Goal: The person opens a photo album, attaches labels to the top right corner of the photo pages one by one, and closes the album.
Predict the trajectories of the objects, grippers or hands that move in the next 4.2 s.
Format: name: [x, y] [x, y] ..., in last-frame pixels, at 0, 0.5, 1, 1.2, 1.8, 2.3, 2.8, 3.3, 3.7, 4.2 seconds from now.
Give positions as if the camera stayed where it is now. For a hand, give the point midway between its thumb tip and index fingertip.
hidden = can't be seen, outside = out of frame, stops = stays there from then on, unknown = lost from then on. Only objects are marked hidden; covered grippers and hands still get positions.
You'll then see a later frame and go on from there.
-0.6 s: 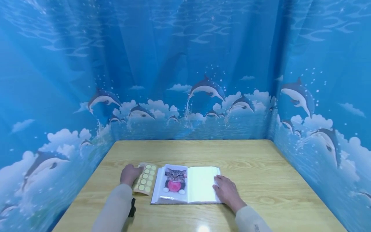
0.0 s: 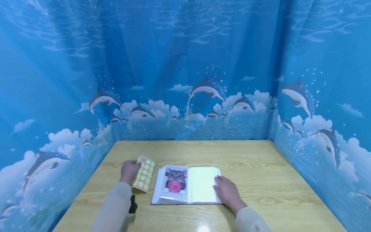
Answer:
yellow sheet of round labels: [144, 174] [149, 163] [165, 166] [169, 167] [186, 174] [189, 183] [193, 185] stops
left hand: [137, 163] [143, 152] [161, 153] [166, 153] [184, 159] [190, 166] [192, 168] [192, 167] [194, 168] [195, 170]

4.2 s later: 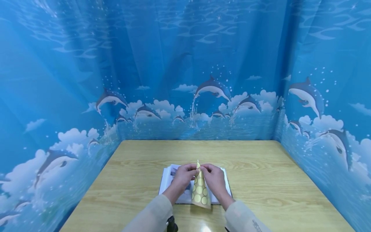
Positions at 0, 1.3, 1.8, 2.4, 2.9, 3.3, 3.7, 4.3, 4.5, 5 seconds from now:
yellow sheet of round labels: [200, 187] [188, 179] [167, 178] [150, 182] [146, 184] stops
small round yellow label: hidden [208, 171] [210, 170] [208, 168] [208, 169] [208, 169] [208, 169] [204, 168] [202, 167] [197, 167]
left hand: [199, 170] [184, 165] [161, 165] [143, 170] [139, 168] [153, 165] [170, 168] [184, 182] [183, 183] [182, 186]
right hand: [200, 167] [207, 166] [210, 168] [210, 168] [210, 169] [210, 169] [210, 170] [206, 168] [204, 167] [199, 167]

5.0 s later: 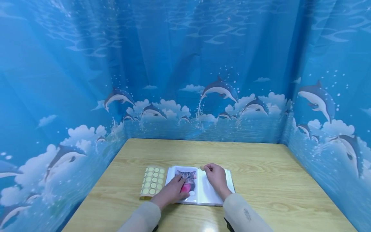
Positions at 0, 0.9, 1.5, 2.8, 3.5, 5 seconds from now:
right hand: [204, 168] [197, 166] [195, 168] [189, 177] stops

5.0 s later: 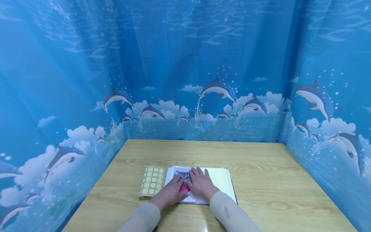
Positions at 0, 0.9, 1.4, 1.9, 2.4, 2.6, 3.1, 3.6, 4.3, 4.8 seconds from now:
right hand: [187, 176] [188, 176] [188, 177] [190, 178] [195, 177] [199, 176] [210, 175] [223, 176] [228, 184] [227, 190]

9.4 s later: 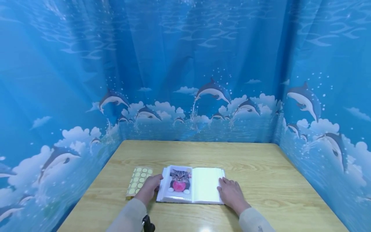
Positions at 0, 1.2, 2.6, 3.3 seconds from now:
left hand: [161, 181] [161, 181] [171, 171] unknown

